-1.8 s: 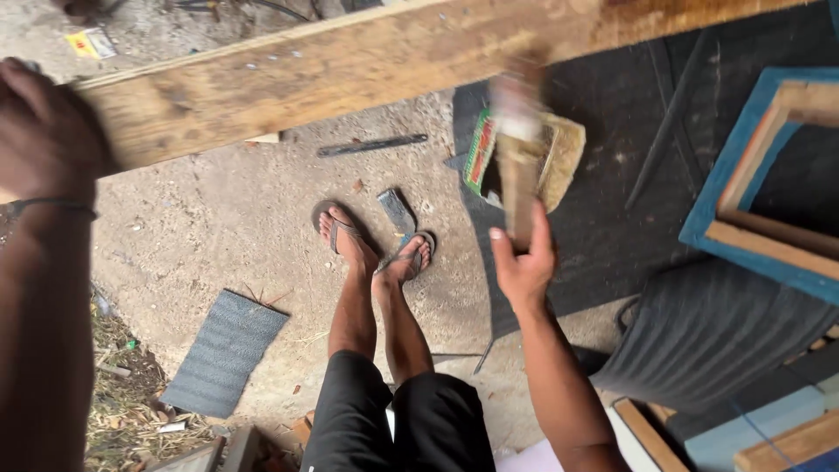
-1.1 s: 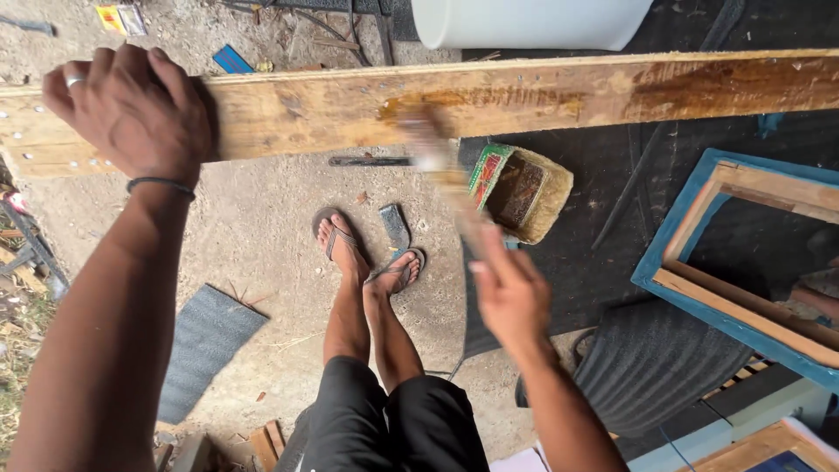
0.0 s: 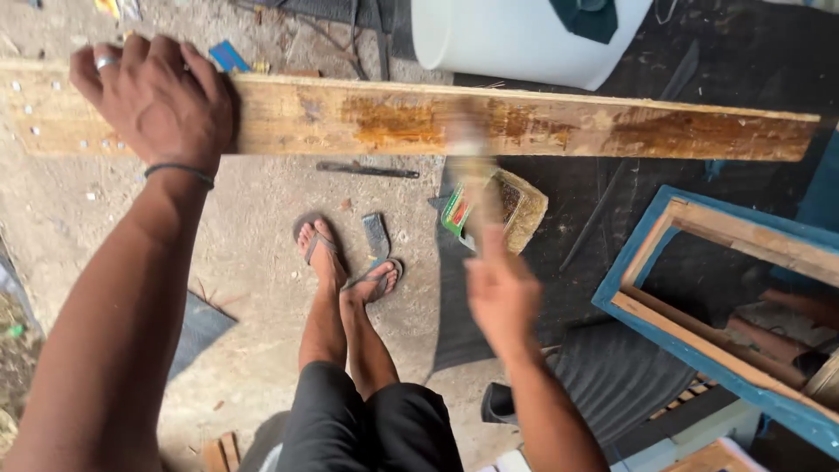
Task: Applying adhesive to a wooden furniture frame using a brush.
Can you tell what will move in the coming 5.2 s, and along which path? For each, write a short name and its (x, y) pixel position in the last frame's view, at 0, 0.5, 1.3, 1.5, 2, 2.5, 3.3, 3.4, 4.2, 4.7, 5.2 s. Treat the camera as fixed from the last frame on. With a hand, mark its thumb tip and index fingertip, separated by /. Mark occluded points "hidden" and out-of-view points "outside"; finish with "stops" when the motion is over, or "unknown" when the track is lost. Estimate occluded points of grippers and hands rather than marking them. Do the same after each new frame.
long-handled wooden glue brush: (485, 216) (557, 220) (600, 217) (606, 205) (637, 211) (558, 232) (479, 231) (443, 227) (573, 201) (560, 198) (530, 193)
wooden furniture frame: (419, 118) (418, 117) (445, 117) (450, 117) (451, 111) (453, 115) (457, 112) (460, 116) (455, 111) (446, 118) (462, 113)
left hand: (181, 75)/(177, 71) (173, 74)/(174, 75) (168, 69)/(167, 82) (178, 75)/(177, 86) (167, 63)/(162, 70) (176, 77)/(155, 56) (170, 78)/(172, 93) (175, 78)/(171, 83) (164, 95)/(142, 75) (168, 106)/(149, 82) (168, 57)/(165, 83)
right hand: (476, 261)/(497, 220) (538, 247)/(569, 213) (582, 241)/(615, 210) (593, 233)/(624, 199) (618, 232)/(653, 208) (554, 269)/(571, 239) (485, 279)/(493, 240) (468, 281)/(471, 239) (572, 249)/(583, 234) (570, 250)/(593, 203) (527, 246)/(541, 196)

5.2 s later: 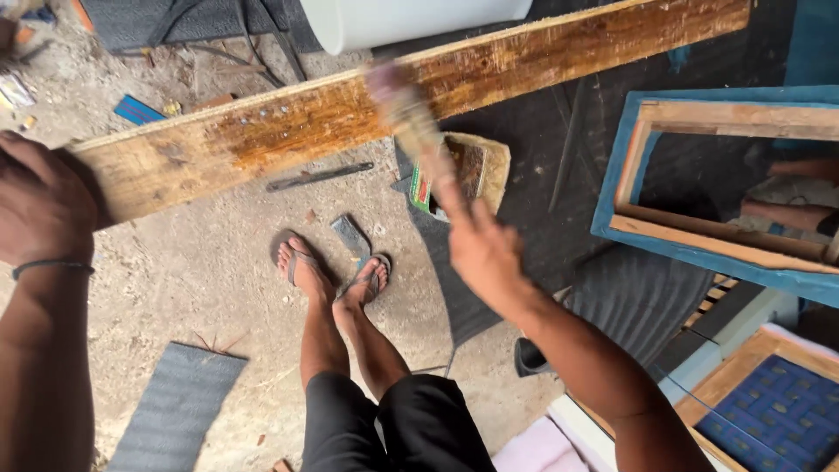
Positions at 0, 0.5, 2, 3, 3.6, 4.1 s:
long-handled wooden glue brush: (443, 177) (442, 172) (392, 203) (441, 222) (299, 280) (301, 287)
wooden furniture frame: (367, 108) (372, 104) (338, 97) (328, 107) (341, 107) (333, 111)
left hand: (18, 141)/(31, 168) (33, 162)/(44, 170) (31, 132)/(38, 147) (27, 138)/(36, 142) (21, 144)/(34, 151) (27, 137)/(35, 147)
right hand: (458, 230)/(452, 178) (454, 233)/(451, 179) (402, 213)/(381, 254) (453, 232)/(431, 269) (314, 290)/(293, 319) (319, 304)/(297, 319)

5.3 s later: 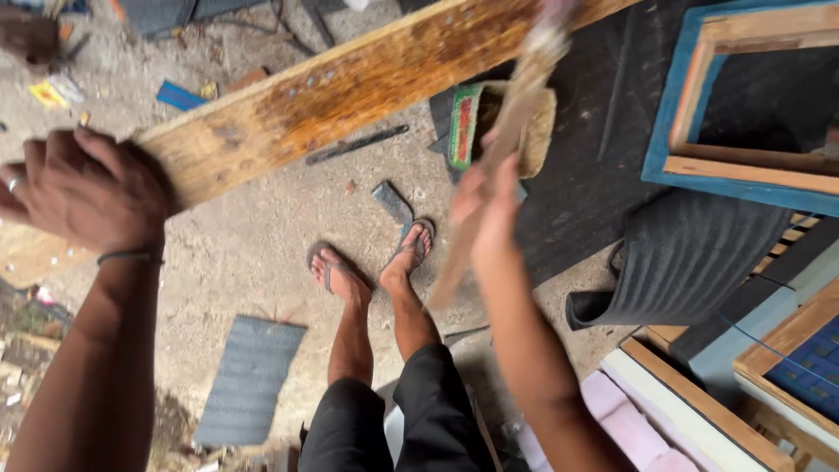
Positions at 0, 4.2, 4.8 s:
long-handled wooden glue brush: (501, 144) (514, 191) (529, 177)
wooden furniture frame: (374, 76) (348, 62) (386, 45)
left hand: (88, 159)/(95, 157) (70, 133)/(81, 151) (100, 99)/(111, 112)
right hand: (514, 158)/(485, 145) (496, 215)/(501, 216) (498, 206)/(510, 202)

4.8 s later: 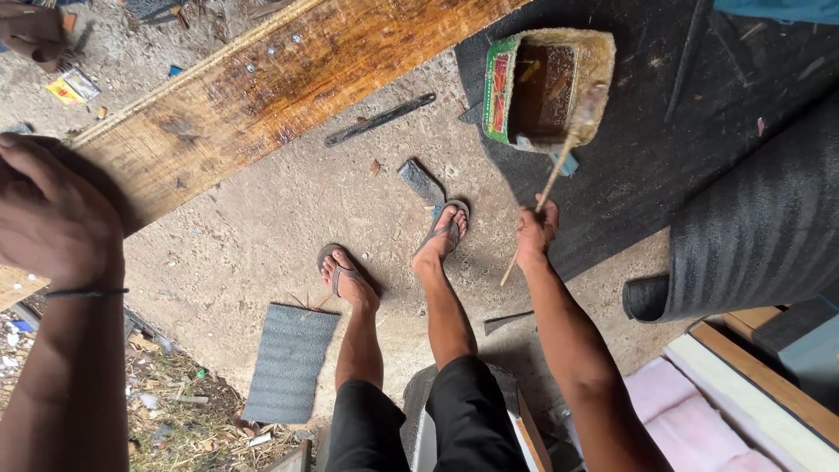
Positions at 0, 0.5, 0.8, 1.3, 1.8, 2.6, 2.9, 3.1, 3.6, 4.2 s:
long-handled wooden glue brush: (556, 173) (564, 169) (553, 173) (559, 188) (295, 271) (267, 320) (249, 319) (309, 287) (260, 310) (269, 254)
wooden furniture frame: (361, 39) (362, 43) (355, 44) (356, 40) (292, 54) (172, 58) (178, 67) (186, 81) (223, 79) (223, 73)
left hand: (11, 160)/(40, 166) (12, 156)/(44, 166) (16, 153)/(48, 158) (47, 163)/(32, 148) outside outside outside outside outside outside
right hand: (519, 208)/(533, 202) (530, 202)/(540, 192) (526, 202)/(542, 198) (523, 220)/(523, 220) (331, 319)/(318, 300) (270, 374)/(266, 354) (259, 373)/(243, 347) (313, 337)/(306, 317) (277, 359)/(271, 352) (269, 301)/(261, 290)

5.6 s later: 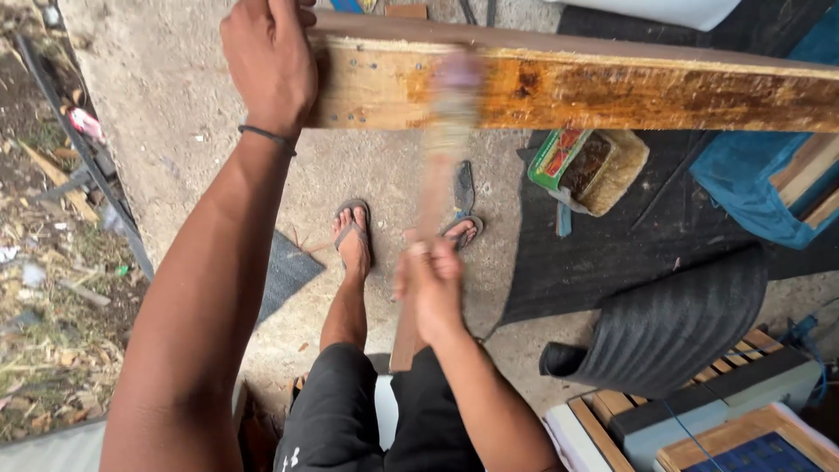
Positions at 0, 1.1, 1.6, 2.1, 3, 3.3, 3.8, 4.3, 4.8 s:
long-handled wooden glue brush: (434, 203) (453, 219) (485, 207) (489, 212) (453, 185) (484, 178) (473, 167) (423, 201) (477, 232)
wooden furniture frame: (590, 89) (581, 91) (572, 96) (560, 95) (555, 100) (558, 94) (566, 101) (569, 107) (552, 96)
left hand: outside/(299, 8) outside/(289, 6) (249, 0)/(286, 22) (247, 1)/(278, 16) (230, 25)/(267, 19) (226, 24)/(265, 20) (215, 21)/(260, 16) (222, 20)/(267, 21) (233, 24)/(265, 14)
right hand: (418, 247)/(407, 240) (436, 255)/(424, 247) (474, 253)/(462, 241) (510, 256)/(512, 209) (485, 233)/(487, 176) (505, 226)/(507, 168) (508, 208)/(509, 147) (458, 247)/(454, 190) (484, 271)/(481, 209)

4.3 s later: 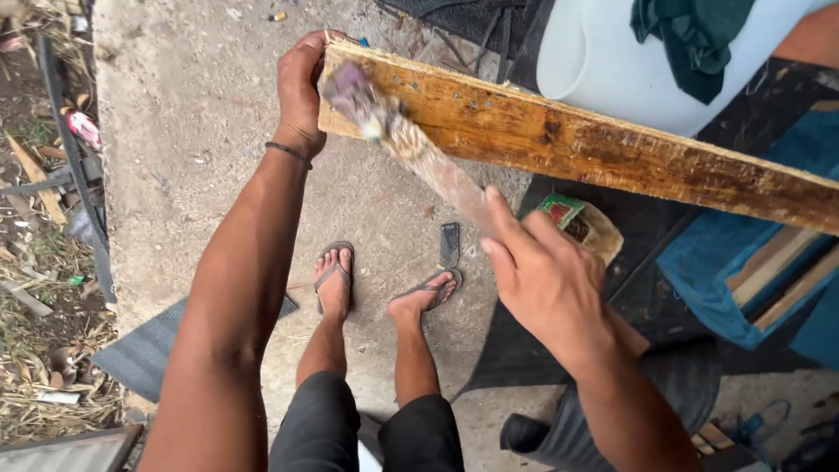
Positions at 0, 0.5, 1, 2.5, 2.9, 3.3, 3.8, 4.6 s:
long-handled wooden glue brush: (472, 203) (519, 233) (486, 207) (457, 275) (487, 275) (480, 256) (404, 256) (369, 264)
wooden furniture frame: (590, 148) (577, 137) (573, 140) (565, 142) (572, 141) (583, 138) (571, 142) (550, 137)
left hand: (312, 40)/(346, 47) (316, 45)/(343, 43) (319, 43)/(343, 40) (321, 46)/(345, 47) (320, 47)/(336, 68) (313, 45)/(329, 59) (314, 49)/(325, 60) (308, 36)/(329, 44)
right hand: (498, 247)/(502, 195) (521, 269)/(525, 213) (498, 247)/(503, 188) (480, 296)/(450, 309) (497, 307)/(467, 310) (487, 292)/(462, 291) (417, 282)/(394, 291) (383, 283)/(360, 288)

